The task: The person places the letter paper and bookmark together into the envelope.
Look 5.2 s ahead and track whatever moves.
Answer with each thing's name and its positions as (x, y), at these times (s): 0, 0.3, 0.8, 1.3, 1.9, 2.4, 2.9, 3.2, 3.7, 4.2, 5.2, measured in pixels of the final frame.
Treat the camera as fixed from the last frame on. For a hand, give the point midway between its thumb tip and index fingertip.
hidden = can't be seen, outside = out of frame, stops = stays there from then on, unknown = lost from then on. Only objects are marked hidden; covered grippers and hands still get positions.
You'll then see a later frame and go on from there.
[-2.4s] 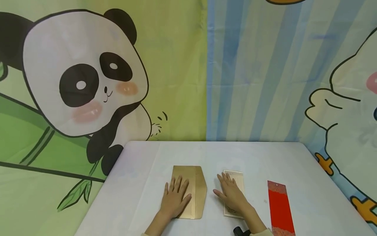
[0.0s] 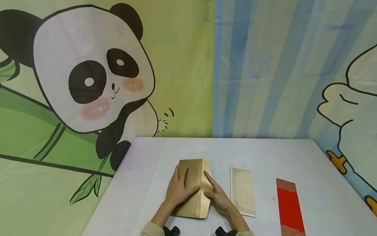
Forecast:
folded cream letter paper: (243, 191) (243, 191) (243, 191) (243, 191) (243, 191) (243, 191) (243, 191) (243, 191) (243, 191) (239, 191) (216, 188)
right hand: (203, 183) (202, 183) (202, 185) (202, 185) (202, 185) (202, 185) (201, 188) (208, 183) (244, 187) (243, 186) (220, 183)

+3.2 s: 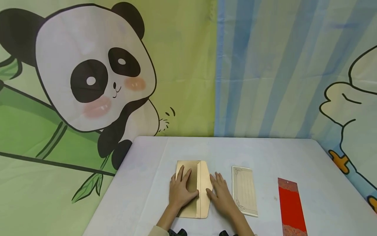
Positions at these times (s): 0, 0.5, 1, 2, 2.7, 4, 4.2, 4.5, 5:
folded cream letter paper: (244, 191) (244, 191) (242, 190) (218, 187) (207, 189) (202, 189) (201, 189) stops
right hand: (209, 182) (246, 186) (245, 186) (222, 182) (210, 184) (203, 189) (200, 189) stops

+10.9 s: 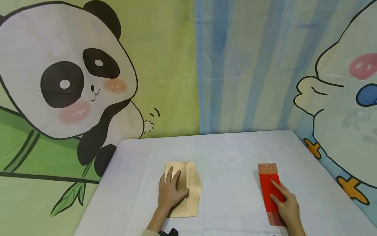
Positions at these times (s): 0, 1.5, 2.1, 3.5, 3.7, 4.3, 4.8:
red bookmark: (273, 194) (201, 185) (197, 188) (192, 189) (190, 189) stops
right hand: (271, 189) (202, 182) (197, 183) (191, 183) (188, 185) (189, 191) (191, 190)

